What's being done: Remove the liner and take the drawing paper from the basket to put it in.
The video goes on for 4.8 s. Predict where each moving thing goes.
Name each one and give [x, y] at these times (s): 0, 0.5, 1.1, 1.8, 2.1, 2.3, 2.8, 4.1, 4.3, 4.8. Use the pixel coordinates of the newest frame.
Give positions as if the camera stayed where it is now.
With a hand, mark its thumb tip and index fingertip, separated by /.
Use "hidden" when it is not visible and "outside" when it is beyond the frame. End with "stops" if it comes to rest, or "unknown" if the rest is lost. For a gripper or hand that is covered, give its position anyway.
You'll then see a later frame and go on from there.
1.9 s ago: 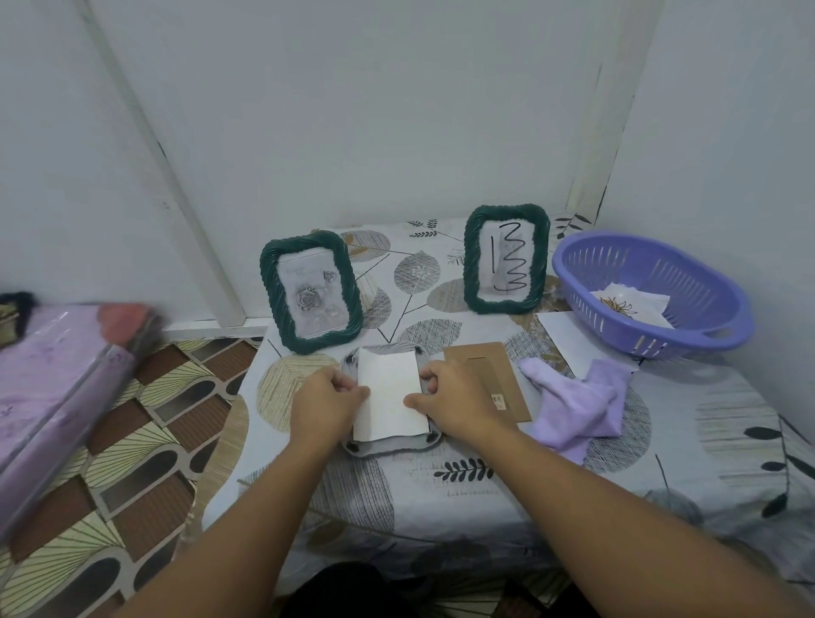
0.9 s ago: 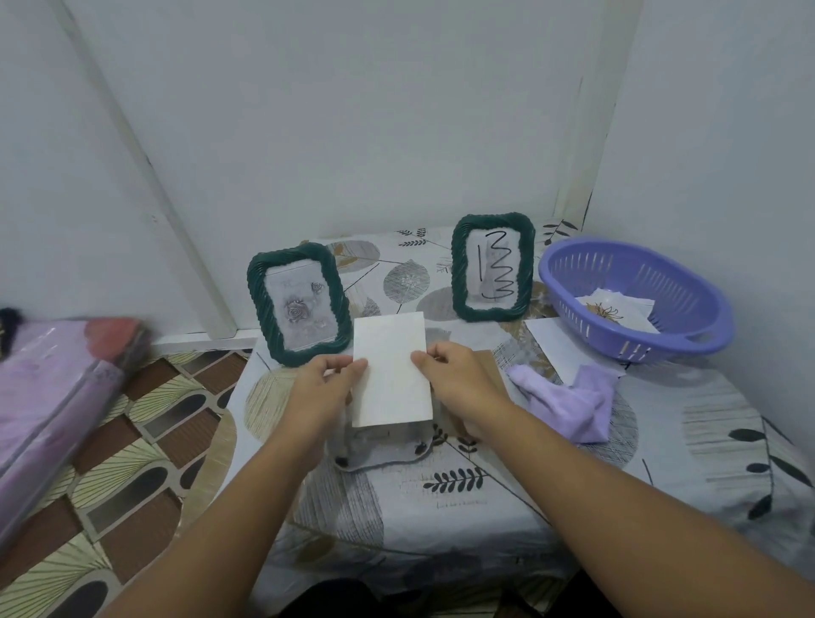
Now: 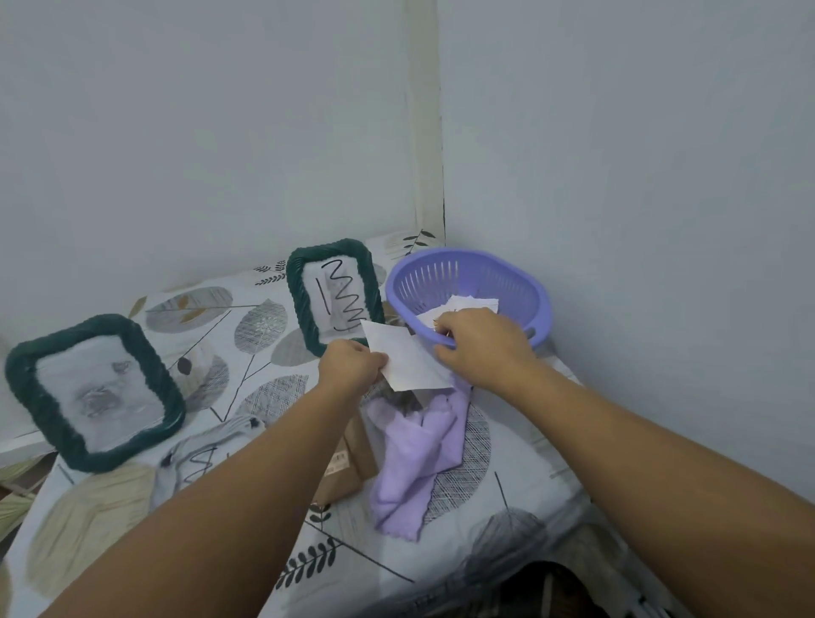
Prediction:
white liner sheet: [407, 358] [424, 366] stops
drawing paper with orange plant print: [456, 313] [456, 313] [456, 313] [449, 322] [451, 323] [449, 312] [449, 297] [142, 499] [146, 513] [148, 530]
purple plastic basket: [467, 301] [468, 298] [463, 299] [462, 306] [463, 305] [464, 306] [464, 304] [451, 312] stops
left hand: [382, 361]/[376, 370] [407, 366]/[395, 371] [409, 368]/[391, 368] [407, 311]/[399, 327] [410, 311]/[402, 326] [410, 310]/[400, 327] [411, 308]/[395, 323] [171, 459]/[165, 466] [183, 473]/[163, 483] [193, 494]/[157, 479]
right hand: [447, 343]/[455, 350] [433, 343]/[450, 346] [424, 349]/[443, 353] [463, 336]/[478, 327] [475, 344]/[477, 322] [483, 328]/[477, 322] [474, 306]/[472, 317] [222, 456]/[230, 451] [223, 468]/[237, 460] [236, 480]/[244, 460]

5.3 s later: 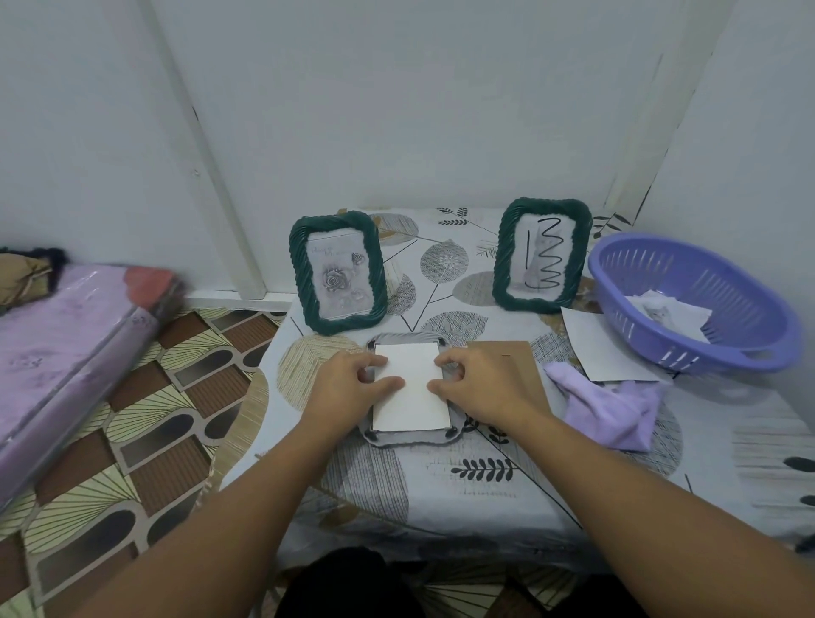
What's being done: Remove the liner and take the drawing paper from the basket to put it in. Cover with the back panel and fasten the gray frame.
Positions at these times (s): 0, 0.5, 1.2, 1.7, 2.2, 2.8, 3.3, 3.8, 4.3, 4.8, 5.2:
drawing paper with orange plant print: [409, 386] [411, 386] [421, 400] [421, 400] [421, 400] hidden hidden hidden hidden hidden hidden
brown cardboard back panel: [512, 372] [512, 372] [508, 387] [501, 348] [416, 353] [410, 380] [410, 388] stops
left hand: [401, 372]/[385, 354] [387, 357]/[377, 348] [368, 360]/[362, 362] [368, 361]/[361, 363] [381, 331]/[383, 348] [381, 363]/[376, 373] [386, 377]/[375, 380] [379, 355]/[370, 358] [389, 353]/[366, 341] stops
right hand: [430, 378]/[437, 355] [435, 362]/[441, 352] [488, 379]/[536, 350] [490, 331]/[518, 313] [410, 335]/[432, 320] [434, 362]/[428, 347] [431, 378]/[425, 365] [434, 364]/[440, 350] [433, 357]/[444, 340] stops

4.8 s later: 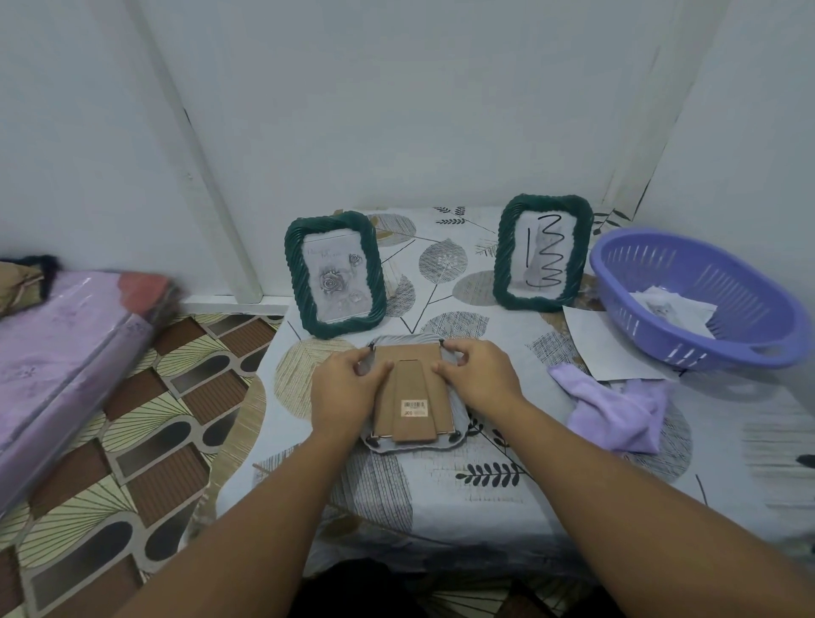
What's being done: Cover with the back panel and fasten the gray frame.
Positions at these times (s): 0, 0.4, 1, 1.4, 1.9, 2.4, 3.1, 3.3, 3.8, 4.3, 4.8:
left hand: [388, 354]/[364, 343] [388, 356]/[365, 343] [389, 357]/[369, 346] [389, 357]/[374, 344] [390, 358]/[364, 350] [382, 383]/[375, 382] [381, 444]/[376, 440] [381, 438]/[374, 440] [372, 386]/[368, 389] [413, 405]/[395, 372] [411, 404]/[395, 375]
right hand: [435, 360]/[446, 338] [435, 360]/[446, 337] [435, 361]/[446, 339] [434, 360]/[445, 341] [434, 362]/[442, 344] [412, 379]/[416, 357] [401, 420]/[406, 388] [402, 421]/[407, 389] [404, 420]/[407, 387] [421, 419]/[419, 395] [441, 444]/[430, 409]

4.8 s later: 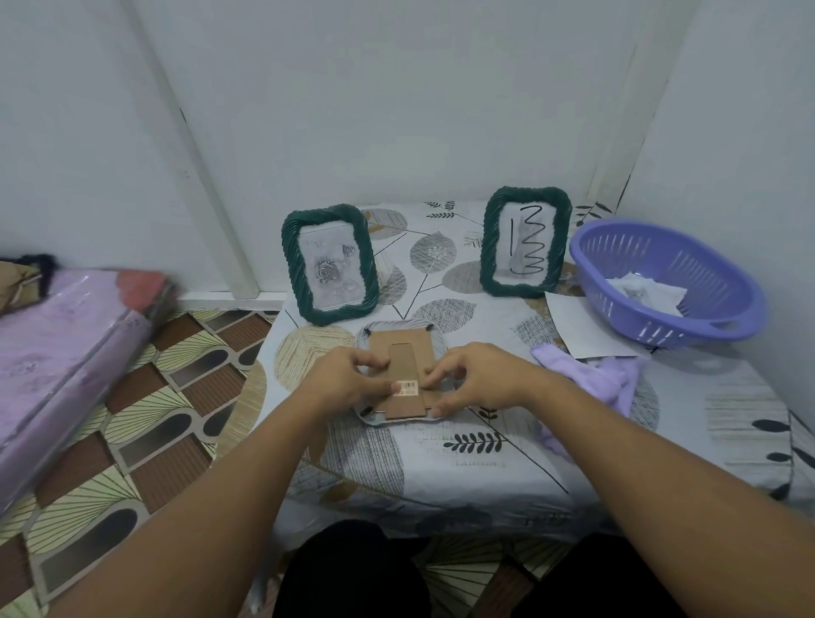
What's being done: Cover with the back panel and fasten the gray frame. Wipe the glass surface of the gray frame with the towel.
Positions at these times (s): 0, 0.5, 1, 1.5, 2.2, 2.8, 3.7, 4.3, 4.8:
drawing paper with orange plant print: hidden hidden hidden hidden [390, 343] [427, 362] [427, 378] stops
gray picture frame: [402, 373] [402, 373] [402, 373] [408, 364] [387, 342] [430, 365] [430, 379] stops
lavender towel: [590, 386] [590, 386] [590, 386] [590, 386] [590, 386] [590, 386] [579, 404] [538, 387] [523, 380]
left hand: [402, 381]/[388, 357] [402, 381]/[387, 358] [355, 354]/[349, 358] [383, 337]/[368, 334] [376, 304]/[371, 314] [387, 364]/[380, 379] [397, 364]/[385, 362] [401, 338]/[388, 329] [445, 302]/[437, 312]
right hand: [430, 416]/[419, 386] [431, 402]/[427, 387] [449, 356]/[456, 351] [442, 349]/[440, 352] [437, 303]/[426, 308] [459, 347]/[458, 331] [546, 345]/[550, 324] [466, 318]/[464, 324] [476, 326]/[501, 327]

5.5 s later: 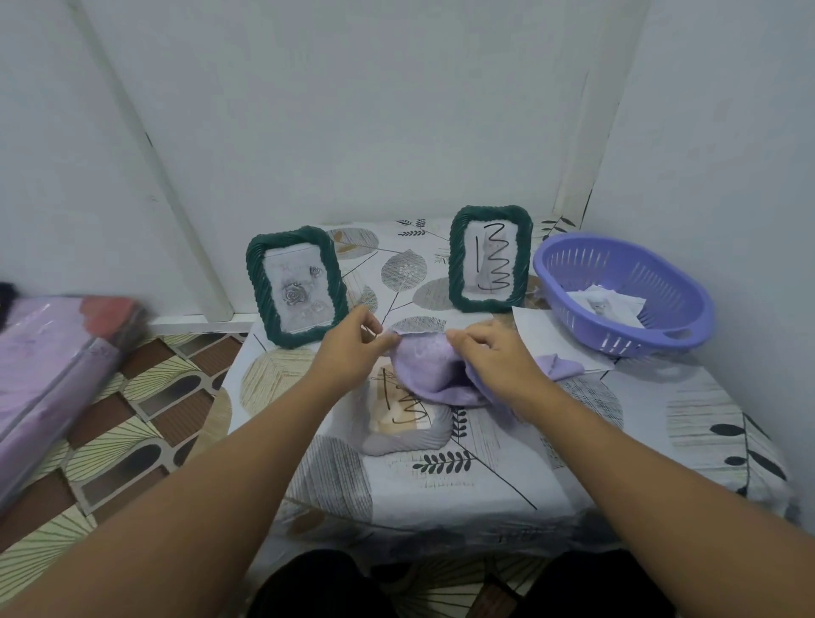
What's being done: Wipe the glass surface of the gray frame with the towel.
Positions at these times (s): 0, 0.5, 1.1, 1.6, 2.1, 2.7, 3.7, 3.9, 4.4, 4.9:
lavender towel: [458, 371] [437, 377] [447, 373] [446, 371] [447, 364] [445, 369] [444, 374] [444, 375] [445, 376] [446, 382]
left hand: [397, 332]/[379, 337] [363, 375]/[362, 360] stops
right hand: [450, 333]/[466, 365] [416, 345]/[401, 347] [387, 358]/[378, 358] [384, 371]/[380, 371] [388, 357]/[383, 367] [386, 369]/[384, 377] [388, 380]/[385, 386] [388, 386]/[383, 388] [385, 384]/[382, 385] [390, 391]/[384, 395]

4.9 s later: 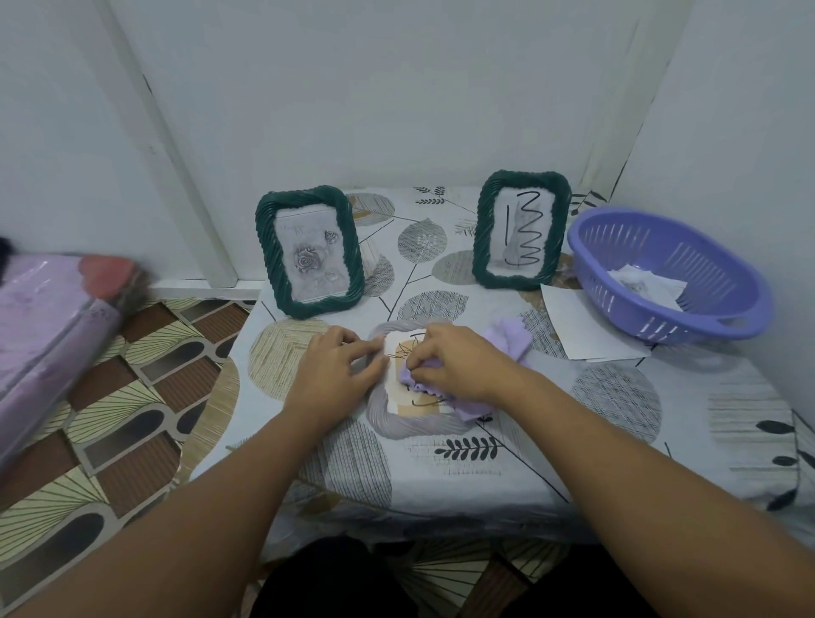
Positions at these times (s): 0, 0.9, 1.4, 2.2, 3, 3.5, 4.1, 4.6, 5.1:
lavender towel: [475, 363] [475, 365] [475, 366] [478, 350] [481, 340] [485, 344] [487, 347] [497, 348] [490, 352]
right hand: [410, 370]/[403, 373] [411, 378]/[404, 383] [410, 374]/[404, 378] [414, 338]/[412, 333] [417, 326]/[412, 329] [427, 327]/[422, 331] [434, 333]/[429, 339] [463, 303]/[461, 307] [435, 337]/[428, 339]

